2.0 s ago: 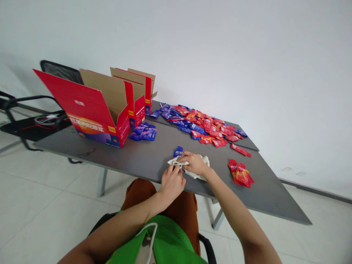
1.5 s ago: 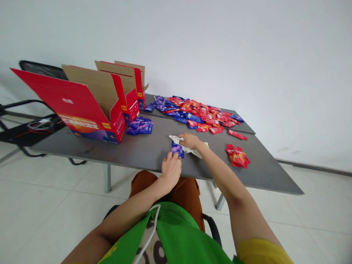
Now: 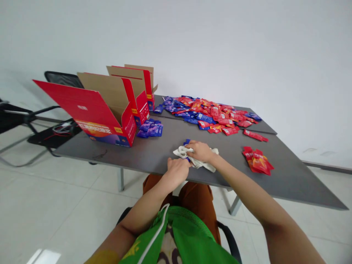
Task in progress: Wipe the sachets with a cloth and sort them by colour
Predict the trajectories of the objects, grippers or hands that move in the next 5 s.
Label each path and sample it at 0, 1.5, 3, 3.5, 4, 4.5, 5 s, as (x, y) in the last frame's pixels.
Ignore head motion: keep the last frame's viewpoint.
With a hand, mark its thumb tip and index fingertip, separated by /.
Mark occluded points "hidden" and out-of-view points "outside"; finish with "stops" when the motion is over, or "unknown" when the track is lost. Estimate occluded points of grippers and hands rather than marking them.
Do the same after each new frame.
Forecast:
white cloth: (196, 156) (196, 157) (193, 152) (197, 140) (199, 161) (198, 142) (196, 160)
blue sachet: (188, 148) (184, 152) (184, 154) (187, 152) (187, 149) (186, 153) (185, 149)
left hand: (189, 165)/(191, 169) (176, 154)/(171, 145) (182, 166)/(181, 158) (181, 167)/(181, 157) (178, 166)/(180, 161) (180, 166)/(181, 158) (178, 166)/(181, 162)
right hand: (187, 154)/(184, 150) (188, 152)/(184, 144) (183, 150)/(180, 148) (189, 135)/(189, 132) (186, 163)/(185, 161) (187, 140)/(189, 139) (185, 161)/(185, 159)

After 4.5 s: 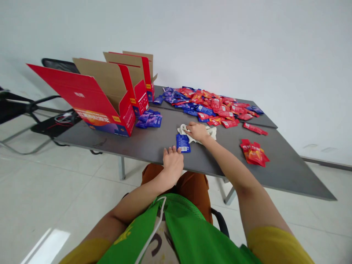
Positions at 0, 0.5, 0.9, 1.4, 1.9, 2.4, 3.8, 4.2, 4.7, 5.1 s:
white cloth: (196, 133) (193, 150) (193, 132) (210, 141) (208, 142) (208, 143) (209, 143) (208, 146) stops
blue sachet: (183, 143) (182, 139) (184, 144) (185, 143) (177, 137) (153, 115) (157, 117) (151, 117) stops
blue sachet: hidden hidden hidden hidden hidden hidden hidden (193, 110) (193, 110) (200, 110)
left hand: (177, 155)/(179, 148) (175, 156)/(179, 152) (175, 156)/(180, 149) (180, 142)/(177, 139) (179, 145)/(170, 132) (151, 110)/(152, 99) (156, 119)/(158, 117) (179, 107)/(183, 109) (199, 112)/(206, 107) (193, 110)/(200, 105)
right hand: (185, 130)/(187, 130) (182, 151)/(182, 149) (182, 129)/(185, 128) (198, 136)/(198, 135) (196, 138)/(196, 135) (196, 137)/(196, 136) (197, 138)/(195, 135) (197, 140)/(196, 137) stops

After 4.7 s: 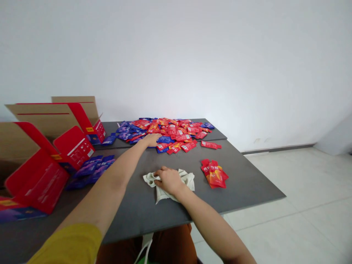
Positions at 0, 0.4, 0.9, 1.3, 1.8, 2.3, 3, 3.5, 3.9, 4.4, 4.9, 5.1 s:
white cloth: (169, 184) (170, 184) (171, 181) (164, 182) (163, 165) (151, 187) (174, 167) (152, 186) (172, 168) (158, 184) (162, 184) (175, 173)
blue sachet: (163, 140) (155, 142) (151, 163) (147, 184) (143, 178) (140, 193) (146, 182) (138, 194) (142, 186) (148, 191) (143, 196) (149, 189)
left hand: (157, 144)/(163, 136) (148, 144)/(156, 136) (143, 166)/(149, 163) (139, 188)/(141, 179) (139, 187)/(138, 179) (133, 188)/(136, 184) (135, 189)/(138, 183) (133, 193)/(137, 188) (135, 189)/(138, 187) (155, 205)/(151, 202) (154, 207)/(155, 207) (152, 211)/(153, 208)
right hand: (155, 181)/(155, 176) (156, 181)/(156, 176) (155, 178)/(156, 170) (150, 179)/(150, 174) (149, 160)/(150, 154) (139, 184)/(137, 178) (160, 165)/(158, 161) (143, 183)/(137, 182) (162, 162)/(159, 159) (148, 176)/(148, 171) (149, 183)/(150, 178) (162, 169)/(164, 165)

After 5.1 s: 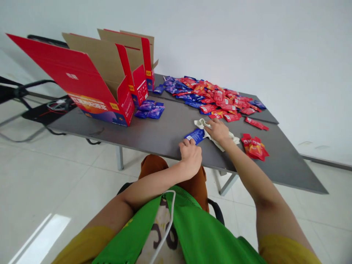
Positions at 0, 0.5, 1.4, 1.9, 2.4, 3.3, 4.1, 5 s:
white cloth: (216, 134) (200, 141) (207, 146) (211, 149) (217, 143) (219, 136) (218, 141) (221, 140)
blue sachet: (195, 136) (191, 144) (196, 139) (199, 137) (196, 141) (198, 139) (199, 140) (171, 112)
left hand: (196, 151)/(194, 151) (190, 152)/(192, 150) (191, 148)/(191, 149) (191, 148)/(191, 149) (190, 149)/(190, 151) (192, 150)/(191, 149) (195, 139)/(193, 136) (163, 106)/(161, 108)
right hand: (205, 127)/(206, 125) (190, 137)/(189, 135) (196, 141)/(194, 137) (200, 145)/(198, 144) (209, 135)/(207, 131) (211, 128)/(211, 126) (208, 130)/(208, 128) (212, 129)/(212, 127)

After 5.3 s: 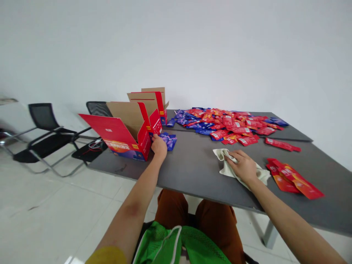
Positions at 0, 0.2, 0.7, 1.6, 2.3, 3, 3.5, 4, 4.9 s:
white cloth: (239, 168) (237, 164) (237, 166) (238, 169) (237, 171) (212, 161) (223, 147) (208, 160) (212, 160)
red sachet: (219, 135) (219, 135) (219, 135) (223, 134) (211, 161) (199, 166) (203, 158) (199, 168) hidden
right hand: (225, 155)/(226, 152) (225, 155)/(225, 153) (225, 156)/(224, 152) (225, 159)/(228, 149) (221, 157)/(225, 154) (202, 162)/(202, 157) (208, 144)/(209, 142) (196, 157)/(196, 153) (201, 160)/(199, 157)

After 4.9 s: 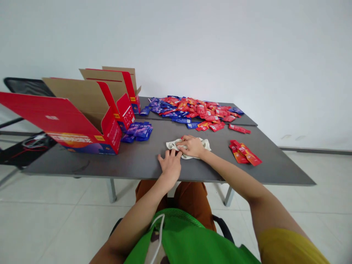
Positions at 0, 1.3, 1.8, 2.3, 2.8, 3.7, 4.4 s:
white cloth: (189, 147) (195, 148) (189, 153) (200, 145) (187, 155) (187, 152) (188, 157)
left hand: (177, 158)/(182, 153) (174, 147)/(172, 143) (176, 155)/(170, 146) (181, 158)/(172, 147) (179, 158)/(171, 148) (179, 159)/(172, 149) (178, 158)/(172, 152)
right hand: (179, 148)/(177, 145) (188, 137)/(186, 136) (175, 151)/(173, 148) (186, 140)/(186, 139) (175, 153)/(172, 152) (173, 153)/(172, 153) (178, 159)/(175, 158)

